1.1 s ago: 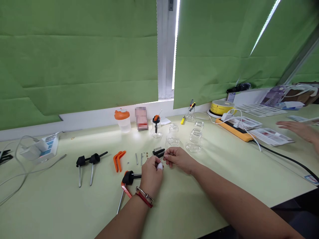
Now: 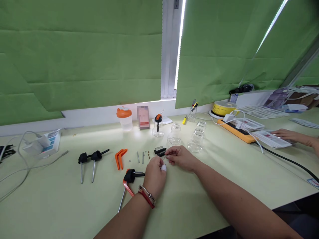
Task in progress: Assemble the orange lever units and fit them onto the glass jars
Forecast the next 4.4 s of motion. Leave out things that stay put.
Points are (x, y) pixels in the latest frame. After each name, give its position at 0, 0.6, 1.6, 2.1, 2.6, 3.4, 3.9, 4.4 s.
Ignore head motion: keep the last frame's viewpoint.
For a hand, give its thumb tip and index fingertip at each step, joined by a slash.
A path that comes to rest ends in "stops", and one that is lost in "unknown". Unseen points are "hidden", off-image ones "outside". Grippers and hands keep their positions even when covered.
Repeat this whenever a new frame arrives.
black cap with metal spout: (130, 175) (130, 175) (133, 177) (140, 174) (140, 175) (134, 168) (154, 153) (145, 168)
orange lever: (128, 187) (128, 187) (133, 200) (135, 195) (144, 170) (126, 177) (113, 155) hidden
metal pin: hidden hidden (141, 172) (142, 168) (143, 165) (140, 158) (139, 155) (139, 155)
left hand: (162, 166)/(164, 167) (185, 200)/(186, 199) (135, 183)/(130, 184) (139, 179)/(140, 177) (137, 182)/(143, 180) (135, 175)/(136, 171) (110, 155)/(111, 159) (130, 159)/(132, 156)
right hand: (167, 157)/(166, 155) (167, 157)/(165, 157) (158, 165)/(159, 171) (142, 174)/(151, 179) (141, 163)/(147, 164) (132, 162)/(133, 160) (151, 147)/(155, 152) (143, 164)/(145, 164)

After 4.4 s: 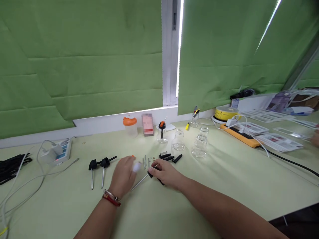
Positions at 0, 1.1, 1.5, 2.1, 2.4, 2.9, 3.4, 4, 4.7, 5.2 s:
black cap with metal spout: (152, 173) (95, 171) (76, 170) (84, 166) (87, 166) (92, 164) (96, 162) (103, 160) (112, 158) (118, 156)
black cap with metal spout: (105, 163) (105, 163) (105, 163) (105, 163) (105, 163) (107, 163) (114, 161) (120, 160) (129, 159) (134, 159)
orange lever: hidden (120, 167) (120, 167) (120, 167) (120, 167) (120, 167) (120, 167) (126, 167) (135, 165) (140, 165)
orange lever: (124, 163) (124, 163) (124, 163) (124, 163) (124, 163) (124, 163) (124, 163) (129, 162) (137, 160) (142, 159)
orange lever: (127, 162) (127, 162) (127, 162) (127, 162) (127, 162) (127, 162) (127, 162) (131, 161) (139, 159) (143, 158)
black plastic tube: (177, 159) (173, 167) (168, 163) hidden hidden hidden hidden hidden hidden hidden
right hand: (149, 169)/(152, 168) (180, 168)/(175, 167) (172, 166)/(170, 164) (158, 164)/(156, 153) (160, 162)/(160, 152) (161, 162)/(161, 152) (167, 160)/(167, 150) unknown

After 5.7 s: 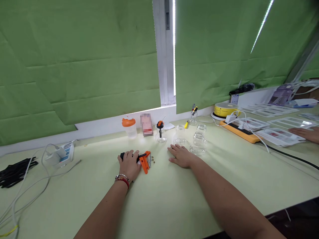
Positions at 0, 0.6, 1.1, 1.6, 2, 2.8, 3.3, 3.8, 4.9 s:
black cap with metal spout: (122, 155) (129, 154) (116, 157) (112, 159) (110, 159) (109, 162) stops
black cap with metal spout: (138, 158) (145, 157) (133, 158) (129, 159) (128, 158) stops
orange lever: (144, 164) (151, 164) stops
left hand: (138, 160)/(139, 152) (145, 160)/(146, 151) (134, 159)/(133, 152) (132, 161)/(129, 153) (132, 158)/(128, 150) (149, 166)/(152, 164) (156, 170)/(161, 163) (155, 169)/(156, 159) (163, 174)/(163, 164)

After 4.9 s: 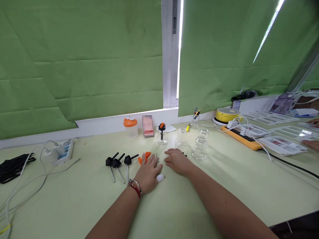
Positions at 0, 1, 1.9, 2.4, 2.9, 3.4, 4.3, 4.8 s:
clear glass jar: (162, 137) (162, 137) (155, 163) (147, 203) (138, 192) (139, 192) (139, 189) (152, 170)
black spout cap with orange lever: (162, 127) (162, 127) (149, 148) (143, 168) (139, 164) (140, 164) (135, 163) (134, 173)
black plastic tube: hidden hidden hidden (146, 198) (138, 192) (138, 192) (138, 187) (153, 169)
left hand: (163, 176)/(164, 166) (154, 173)/(163, 169) (159, 161)/(153, 144) (150, 180)/(151, 170) (140, 166)/(145, 164) (142, 166)/(145, 164) (137, 162)/(141, 165) (139, 162)/(139, 166)
right hand: (167, 163)/(167, 166) (159, 130)/(161, 120) (144, 154)/(141, 141) (165, 148)/(167, 158) (160, 159)/(161, 159) (162, 156)/(161, 159) (168, 160)/(169, 161) (160, 158)/(156, 164)

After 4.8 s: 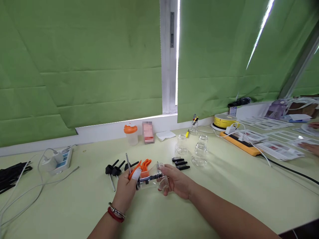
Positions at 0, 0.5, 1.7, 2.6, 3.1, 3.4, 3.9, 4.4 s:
clear glass jar: (154, 178) (156, 183) (224, 155) (216, 151) stops
black spout cap with orange lever: (135, 181) (136, 183) (134, 180) (143, 187) (147, 179) (149, 182) (153, 182) (153, 180)
black plastic tube: (155, 177) (154, 182) (151, 173) (158, 182) (162, 179) (162, 181) (166, 180) (165, 178)
left hand: (141, 169)/(140, 174) (141, 168)/(139, 178) (138, 166)/(138, 176) (146, 170)/(148, 179) (153, 181)/(152, 178) (156, 179)/(154, 185) (158, 180)/(153, 184) (158, 176)/(153, 181)
right hand: (161, 165)/(158, 171) (161, 178)/(156, 166) (218, 159)/(231, 156) (172, 189)/(161, 179) (166, 176)/(173, 186) (165, 179)/(167, 187) (170, 182)/(165, 178) (169, 180)/(164, 175)

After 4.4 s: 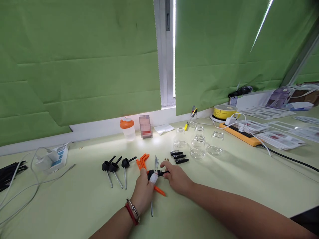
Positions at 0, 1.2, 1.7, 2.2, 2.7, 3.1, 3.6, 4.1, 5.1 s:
black spout cap with orange lever: (151, 175) (151, 174) (150, 174) (150, 173) (150, 173) (150, 174) (150, 173) (153, 174) (157, 179)
black plastic tube: (163, 173) (162, 172) (162, 172) (162, 171) (162, 171) (162, 171) (162, 170) (173, 166) (179, 164)
left hand: (156, 172)/(151, 177) (155, 170)/(150, 176) (155, 170)/(151, 176) (155, 170)/(150, 176) (155, 170)/(151, 176) (154, 169)/(150, 176) (155, 169)/(150, 175) (156, 171)/(152, 176) (160, 178)/(156, 169)
right hand: (167, 175)/(162, 170) (166, 174)/(161, 169) (166, 174)/(162, 169) (167, 174)/(162, 170) (167, 174)/(163, 170) (166, 173)/(162, 169) (167, 173)/(162, 167) (174, 168)/(172, 168) (180, 162)/(180, 164)

